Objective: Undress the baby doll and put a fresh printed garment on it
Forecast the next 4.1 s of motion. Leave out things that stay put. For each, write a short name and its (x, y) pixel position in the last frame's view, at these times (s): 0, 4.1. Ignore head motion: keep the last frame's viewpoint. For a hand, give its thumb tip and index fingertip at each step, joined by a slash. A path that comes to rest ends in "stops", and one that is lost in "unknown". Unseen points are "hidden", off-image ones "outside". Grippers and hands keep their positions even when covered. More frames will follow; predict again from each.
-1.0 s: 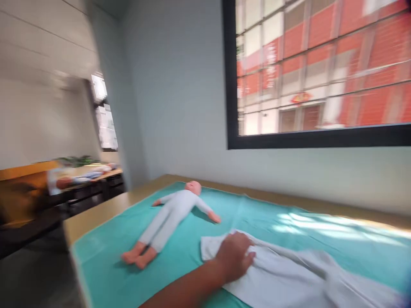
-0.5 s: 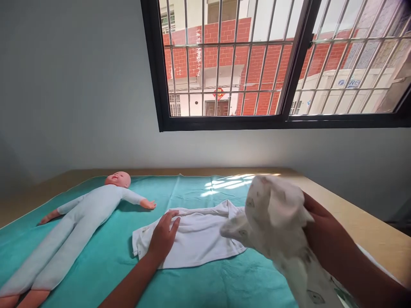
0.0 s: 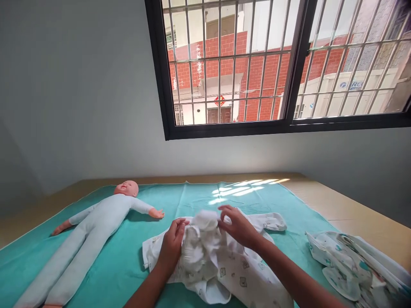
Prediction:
right hand: (219, 221)/(220, 223) outside/(174, 302)

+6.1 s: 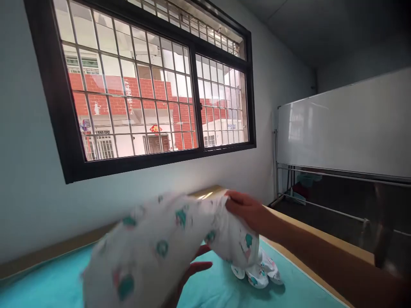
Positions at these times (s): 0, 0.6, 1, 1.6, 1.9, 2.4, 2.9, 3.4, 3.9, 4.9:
teal-printed baby pants: (173, 244) (207, 207) (206, 226) stops
teal-printed baby shirt: (260, 270) (260, 270) (260, 270) (241, 262) (187, 268) (116, 284) (135, 290) (151, 233) outside (143, 258)
right hand: (225, 202)/(225, 210) (217, 178)/(217, 183) (214, 220)/(217, 223) (228, 239)/(232, 247) (205, 196)/(204, 205) (185, 203)/(187, 208) (158, 210)/(159, 209) (193, 205)/(193, 196) (182, 246)/(192, 246) (179, 241)/(182, 233)

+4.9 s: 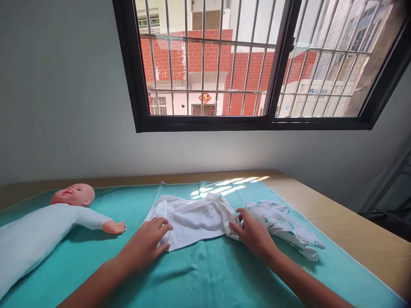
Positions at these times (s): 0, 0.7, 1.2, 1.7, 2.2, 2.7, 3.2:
teal-printed baby shirt: (193, 221) (193, 242) (191, 241) (183, 238) (188, 236) (185, 231) (183, 233)
left hand: (168, 237)/(173, 228) (159, 262)/(155, 270) (158, 219)/(159, 216) (147, 204)/(151, 209) (144, 206)/(145, 207) (204, 289)/(208, 259) (212, 272)/(209, 272)
right hand: (231, 221)/(233, 212) (245, 239)/(240, 235) (236, 210)/(238, 215) (210, 213)/(217, 218) (223, 200)/(219, 209) (216, 199)/(213, 195) (208, 196)/(208, 197)

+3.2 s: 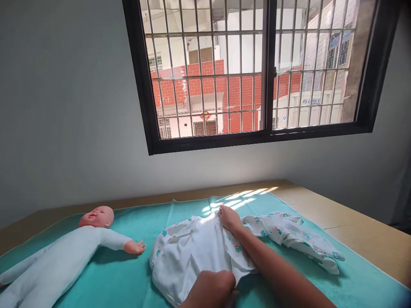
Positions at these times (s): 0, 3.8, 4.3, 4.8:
baby doll with white cloth body: (67, 255) (67, 255) (217, 243) (229, 227)
teal-printed baby shirt: (199, 252) (205, 253) (189, 259) (182, 256)
left hand: (234, 291)/(231, 292) (209, 266)/(210, 254) (174, 240)/(176, 243) (135, 258)/(135, 252)
right hand: (220, 212)/(220, 213) (272, 222)/(255, 209) (250, 230)/(232, 201) (251, 210)/(238, 191)

